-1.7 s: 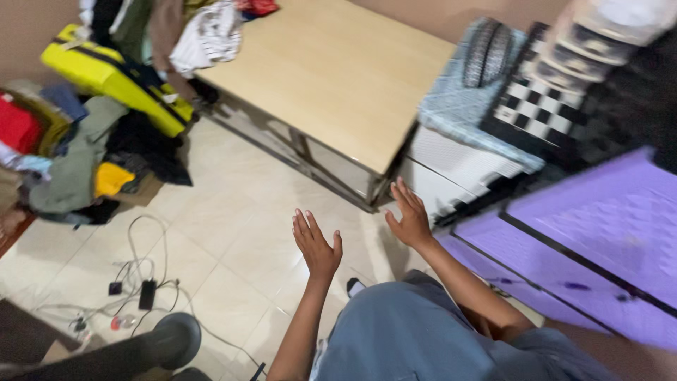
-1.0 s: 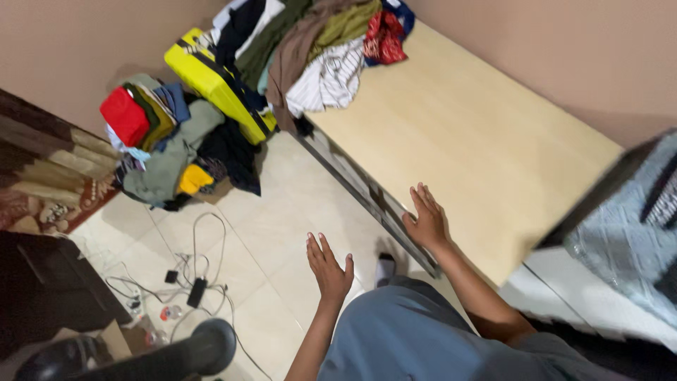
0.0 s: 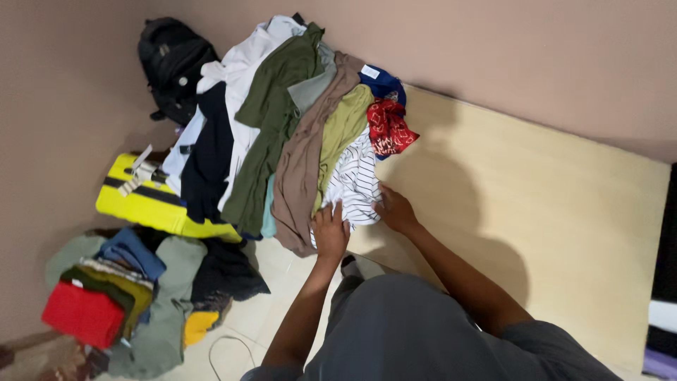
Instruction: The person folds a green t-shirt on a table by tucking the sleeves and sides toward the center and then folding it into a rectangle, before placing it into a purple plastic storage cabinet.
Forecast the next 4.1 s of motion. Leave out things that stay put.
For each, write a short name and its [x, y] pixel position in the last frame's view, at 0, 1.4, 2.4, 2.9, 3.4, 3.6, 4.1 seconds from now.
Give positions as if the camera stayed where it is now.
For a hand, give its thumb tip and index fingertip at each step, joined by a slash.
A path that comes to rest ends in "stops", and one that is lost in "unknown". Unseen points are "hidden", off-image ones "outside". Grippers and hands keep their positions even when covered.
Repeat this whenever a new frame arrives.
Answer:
lime green t-shirt: [344, 125] [337, 116] [470, 239] [617, 258] [608, 269] [570, 263] [512, 265]
white striped shirt: [351, 182] [356, 175] [406, 251] [382, 230] [401, 220] [414, 262] [414, 262]
left hand: [347, 223]/[339, 200] [312, 148]/[313, 149] [413, 263]/[396, 228] [356, 226]/[346, 205] [371, 225]/[358, 204] [433, 257]/[409, 227] [434, 273]/[440, 273]
right hand: [373, 204]/[381, 183] [399, 178]/[403, 171] [531, 258]/[534, 237] outside [592, 277]/[592, 254] [541, 273]/[544, 252] [493, 262]/[499, 248]

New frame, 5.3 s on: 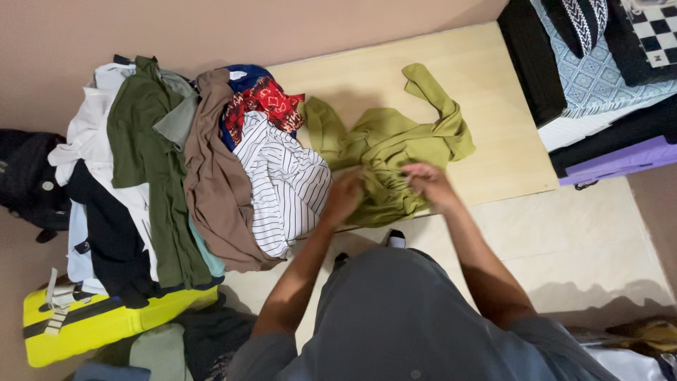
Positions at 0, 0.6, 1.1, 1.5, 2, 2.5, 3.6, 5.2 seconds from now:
lime green t-shirt: [391, 153] [361, 156] [368, 157] [380, 149] [365, 124] [414, 146] [424, 168] [415, 15]
left hand: [357, 183]/[364, 170] [277, 137]/[269, 134] [362, 168]/[350, 153] [300, 107]/[302, 94] [260, 81]/[263, 82] [362, 192]/[367, 183] [357, 212]/[369, 198] outside
right hand: [411, 182]/[406, 170] [428, 145]/[420, 125] [448, 129]/[450, 123] [473, 136]/[486, 130] [521, 85]/[528, 88] [565, 88]/[569, 83] [561, 179]/[545, 172] outside

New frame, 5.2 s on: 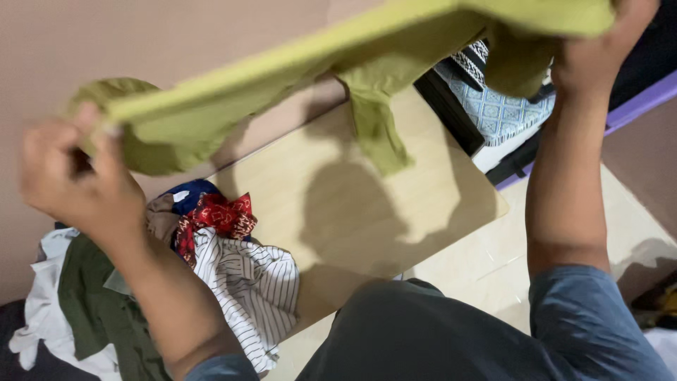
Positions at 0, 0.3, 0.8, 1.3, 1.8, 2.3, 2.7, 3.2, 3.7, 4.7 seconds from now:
lime green t-shirt: [338, 66] [385, 126] [366, 172] [358, 185] [355, 189] [355, 189] [355, 189] [357, 194] [356, 190] [381, 164]
white striped shirt: [249, 291] [249, 291] [249, 291] [249, 291] [219, 304] [239, 281] [254, 275] stops
left hand: [105, 131]/[101, 126] [288, 217]/[289, 203] [304, 268]/[303, 255] [293, 271]/[283, 260] [248, 284]/[228, 272] [289, 283]/[268, 279] [318, 267]/[295, 250] [334, 275]/[291, 256] [347, 272]/[317, 245] [364, 216]/[342, 199]
right hand: outside/[576, 0] [487, 180]/[499, 147] [461, 235]/[470, 211] [451, 260]/[467, 227] [404, 227]/[431, 201] [401, 221]/[424, 193] [404, 221]/[427, 192] [402, 226]/[429, 193] [355, 257]/[362, 220] [408, 179]/[416, 149]

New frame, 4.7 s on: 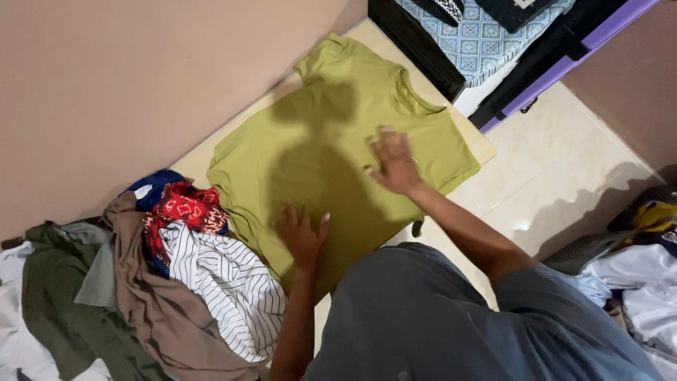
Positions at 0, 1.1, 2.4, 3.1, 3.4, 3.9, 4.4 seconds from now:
left hand: [327, 216]/[302, 201] [274, 200]/[243, 202] [221, 154]/[218, 156] [238, 150]/[228, 150] [240, 147]/[235, 146] [219, 150]/[221, 141] [244, 147]/[221, 143]
right hand: [368, 171]/[371, 138] [391, 127]/[398, 99] [331, 76]/[338, 56] [345, 32]/[349, 26] [317, 77]/[308, 69] [306, 73]/[301, 72] [323, 101]/[322, 79]

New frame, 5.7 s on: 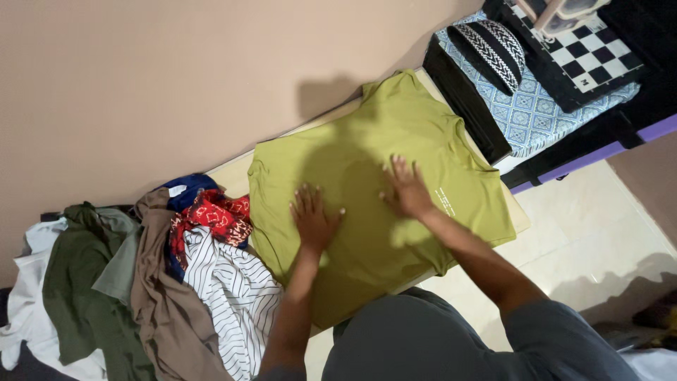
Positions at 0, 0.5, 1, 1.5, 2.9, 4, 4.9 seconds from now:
left hand: [342, 210]/[315, 185] [304, 230]/[272, 212] [340, 283]/[305, 256] [345, 307]/[319, 278] [357, 292]/[328, 265] [351, 291]/[321, 264] [358, 275]/[337, 241]
right hand: [383, 196]/[387, 166] [429, 183]/[445, 160] [448, 220]/[465, 194] [357, 283]/[363, 253] [473, 175]/[482, 158] [452, 161]/[467, 133] [393, 236]/[402, 205]

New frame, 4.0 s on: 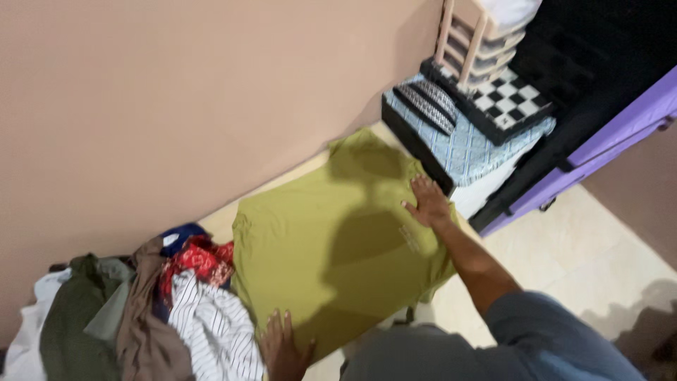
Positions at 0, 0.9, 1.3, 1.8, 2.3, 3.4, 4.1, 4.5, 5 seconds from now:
lime green t-shirt: [338, 243] [338, 243] [338, 243] [338, 243] [338, 243] [338, 243] [333, 260] [335, 257] [331, 264]
left hand: [315, 340]/[284, 315] [321, 324]/[299, 292] [312, 333]/[293, 299] [311, 332]/[292, 300] [313, 331]/[295, 297] [356, 304]/[342, 268] outside/[277, 375] outside outside/[252, 374]
right hand: [403, 208]/[414, 183] [355, 283]/[362, 253] [353, 280]/[364, 254] [318, 310]/[324, 280] [366, 276]/[379, 251] [434, 261]/[465, 248] [430, 329]/[431, 321] [476, 323]/[473, 324] [469, 284]/[476, 300]

